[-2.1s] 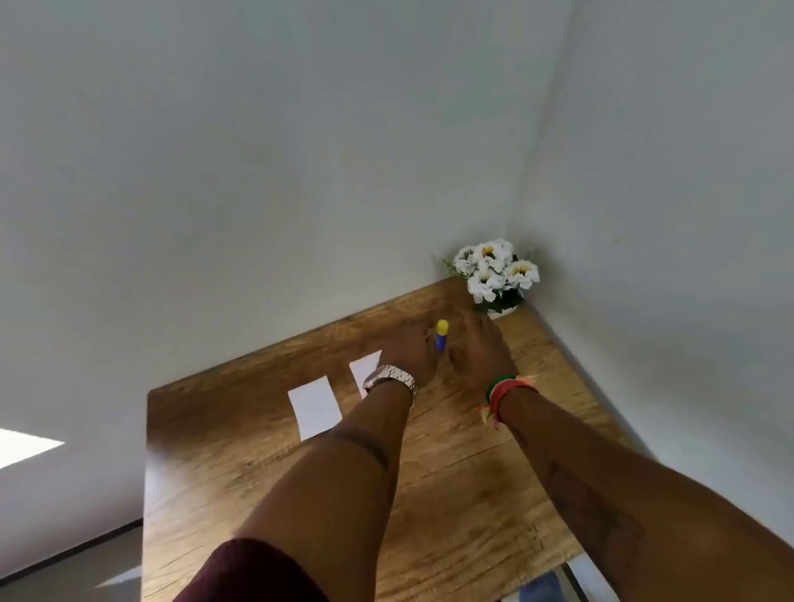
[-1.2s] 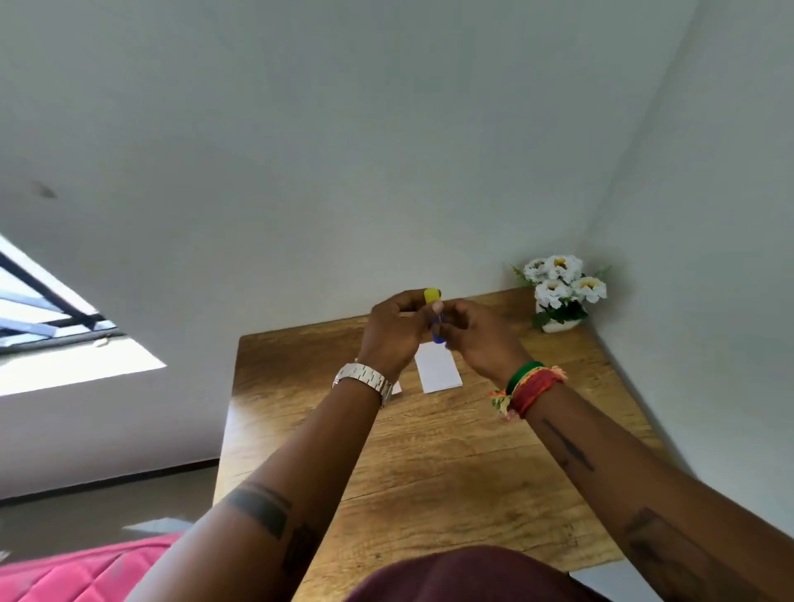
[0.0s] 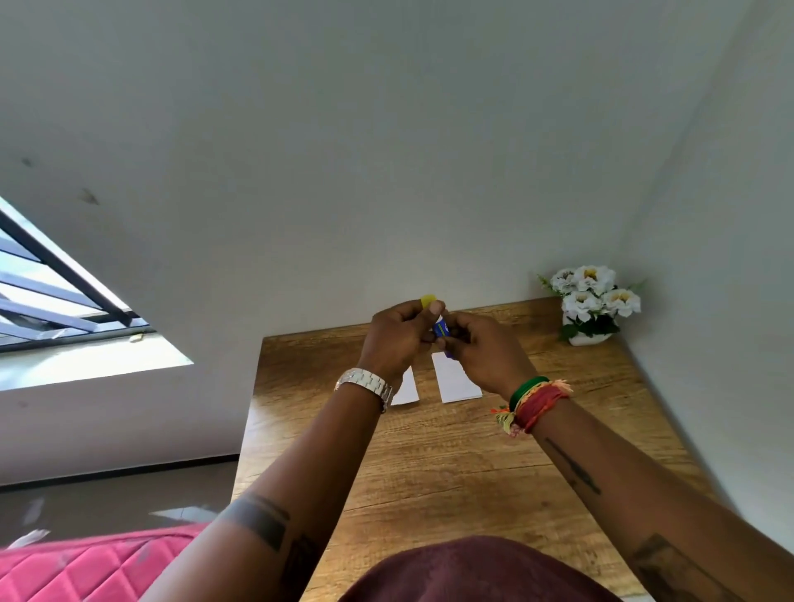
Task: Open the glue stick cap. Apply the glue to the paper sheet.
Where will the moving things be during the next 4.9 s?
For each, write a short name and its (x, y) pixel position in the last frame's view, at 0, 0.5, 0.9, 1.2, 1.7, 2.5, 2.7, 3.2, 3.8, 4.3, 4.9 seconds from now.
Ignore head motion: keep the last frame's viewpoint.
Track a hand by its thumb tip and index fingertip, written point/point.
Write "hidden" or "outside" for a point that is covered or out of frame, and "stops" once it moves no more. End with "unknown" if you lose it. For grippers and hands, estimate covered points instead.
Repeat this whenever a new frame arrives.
blue glue stick: (440, 330) (415, 364) (394, 370) (390, 369) (408, 347) (412, 352) (417, 356) (416, 353) (419, 355) (419, 360) (419, 362)
yellow glue stick cap: (428, 302) (355, 378) (353, 411) hidden hidden hidden hidden hidden (348, 407) stops
left hand: (436, 303)/(435, 301) (365, 382)/(359, 379) (360, 422)/(348, 405) (364, 374)/(368, 377) (419, 348)/(418, 344) (423, 347)/(422, 342) (425, 349)/(424, 341) (425, 346)/(422, 340) (429, 349)/(428, 343) (424, 350)/(425, 345) (423, 358)/(424, 354)
right hand: (440, 338)/(437, 325) (413, 375)/(410, 363) (392, 378)/(390, 366) (389, 376)/(391, 357) (412, 366)/(413, 353) (429, 370)/(414, 375) (440, 363)/(413, 371) (434, 361)/(413, 367) (439, 365)/(417, 368) (439, 367)/(418, 376) (433, 372)/(419, 371)

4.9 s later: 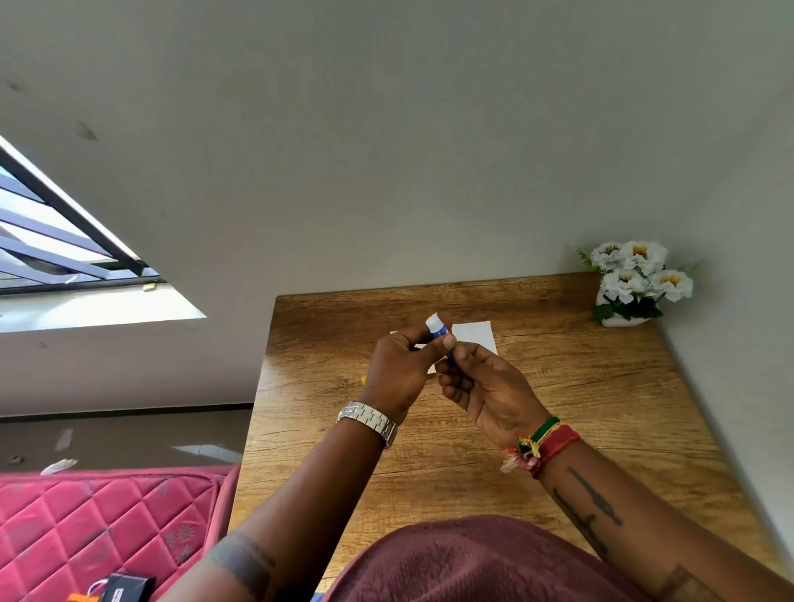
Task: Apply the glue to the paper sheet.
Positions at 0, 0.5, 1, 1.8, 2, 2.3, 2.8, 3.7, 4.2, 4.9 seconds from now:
blue glue stick: (443, 338) (465, 322) (444, 326) (431, 334) (432, 349) (439, 363) (464, 345) (450, 319) (443, 326) (462, 340)
left hand: (448, 334)/(449, 329) (391, 352)/(396, 341) (413, 369)/(406, 336) (416, 371)/(411, 334) (416, 371)/(411, 334) (415, 371)/(411, 334) (419, 361)/(404, 341) (424, 360)/(429, 332) stops
right hand: (457, 350)/(441, 347) (474, 323)/(465, 318) (440, 329)/(439, 321) (426, 335)/(431, 330) (427, 347)/(433, 341) (434, 362)/(439, 360) (458, 346)/(457, 343) (445, 322)/(448, 314) (441, 327)/(442, 326) (454, 347)/(459, 343)

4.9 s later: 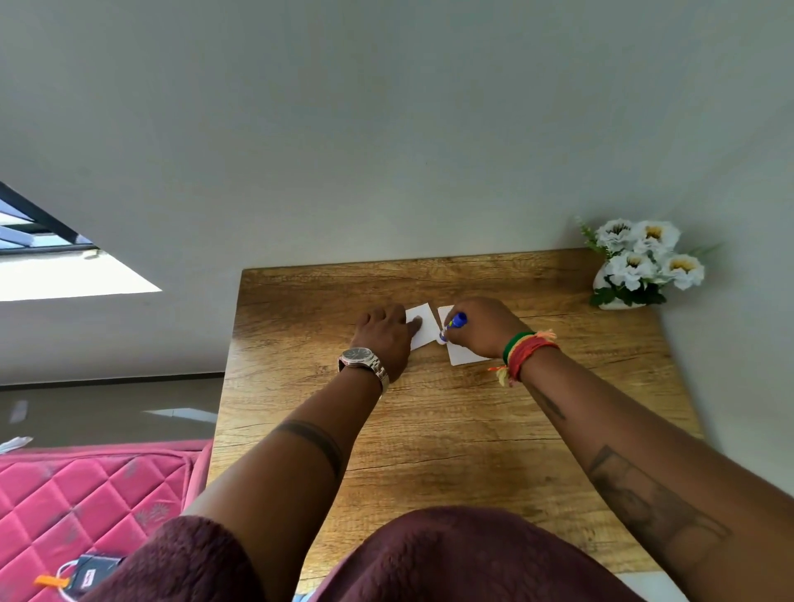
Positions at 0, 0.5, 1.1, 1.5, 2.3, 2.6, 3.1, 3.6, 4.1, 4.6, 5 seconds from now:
blue glue stick: (453, 325) (455, 311) (448, 313) (434, 317) (429, 360) (448, 330) (447, 329) (422, 338) (428, 337) (426, 328) (444, 333)
white paper sheet: (419, 326) (414, 348) (413, 346) (412, 346) (410, 346) (417, 346) stops
left hand: (405, 348)/(416, 313) (411, 334)/(406, 320) (413, 352)/(404, 325) (408, 349)/(404, 329) (407, 348)/(405, 323) (407, 350)/(415, 329) (402, 356)/(414, 343) (395, 352)/(398, 334) (402, 351)/(404, 331) stops
right hand: (444, 333)/(449, 328) (446, 318)/(450, 312) (438, 320)/(447, 316) (428, 322)/(432, 319) (419, 368)/(424, 360) (438, 336)/(439, 330) (435, 335)/(438, 331) (415, 345)/(415, 335) (423, 342)/(425, 334) (422, 331)/(425, 327) (439, 342)/(436, 330)

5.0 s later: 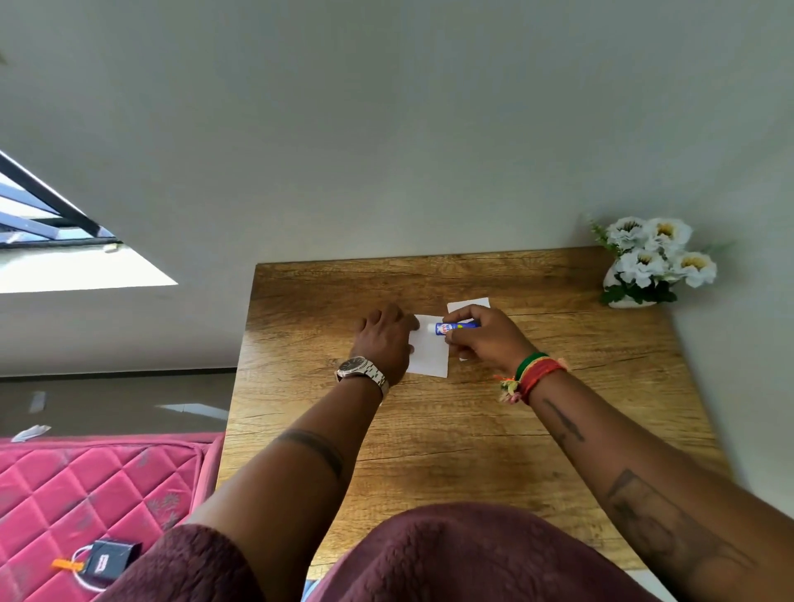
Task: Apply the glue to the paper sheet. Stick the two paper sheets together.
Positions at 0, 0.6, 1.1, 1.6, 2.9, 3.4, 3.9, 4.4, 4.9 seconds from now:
blue glue stick: (453, 328) (455, 327) (447, 330) (465, 339) (495, 344) (591, 342) stops
white paper sheet: (428, 345) (428, 345) (416, 344) (414, 351) (397, 348) stops
left hand: (408, 349)/(414, 324) (412, 336)/(411, 327) (405, 335)/(408, 328) (395, 341)/(397, 336) (481, 342)/(482, 338) (544, 344)/(550, 339) (539, 342)/(544, 338) (459, 337)/(460, 333) (464, 342)/(458, 332)
right hand: (448, 336)/(446, 324) (457, 334)/(455, 323) (446, 338)/(446, 325) (463, 343)/(459, 331) (489, 356)/(490, 336) (580, 351)/(588, 337) (577, 361)/(596, 344) (507, 343)/(518, 337) (493, 335)/(493, 341)

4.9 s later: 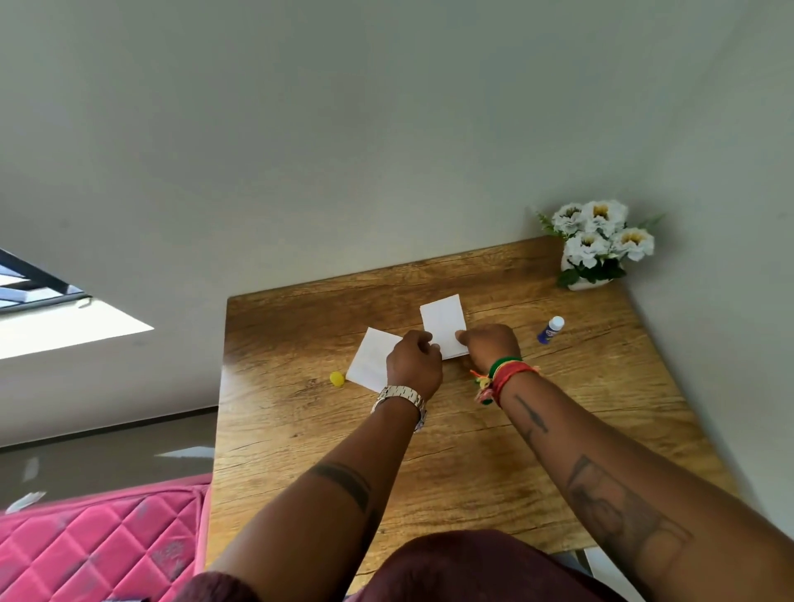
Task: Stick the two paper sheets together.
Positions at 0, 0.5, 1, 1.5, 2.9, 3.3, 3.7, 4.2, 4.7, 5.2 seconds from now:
white paper sheet: (373, 359) (379, 357) (394, 350) (388, 343) hidden hidden hidden hidden hidden hidden
white paper sheet: (444, 326) (416, 336) (429, 345) (422, 348) (399, 344) (398, 345) stops
left hand: (433, 344)/(428, 336) (367, 378)/(376, 358) (390, 365)/(401, 356) (385, 365)/(383, 351) (385, 377)/(384, 359) stops
right hand: (461, 333)/(464, 339) (427, 348)/(431, 359) (446, 349)/(451, 357) (444, 342)/(444, 346) (420, 333)/(415, 327) (418, 337)/(419, 332) (412, 341)/(418, 331) (408, 350)/(419, 333) (413, 353)/(421, 336) (418, 358)/(420, 339)

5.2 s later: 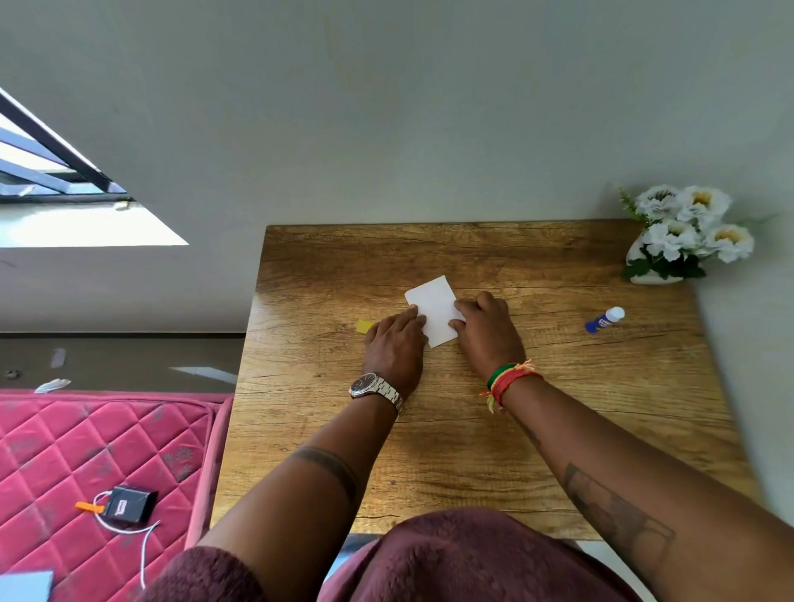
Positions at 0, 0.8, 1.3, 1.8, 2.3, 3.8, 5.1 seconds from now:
left hand: (420, 333)/(421, 315) (434, 331)/(421, 307) (435, 331)/(423, 301) (437, 327)/(424, 287) (436, 330)/(424, 290) (421, 331)/(414, 301) (438, 341)/(419, 310)
right hand: (454, 323)/(459, 304) (458, 322)/(442, 278) (454, 324)/(429, 280) (460, 325)/(449, 269) (445, 335)/(441, 273) (472, 360)/(472, 322) (464, 321)/(485, 309)

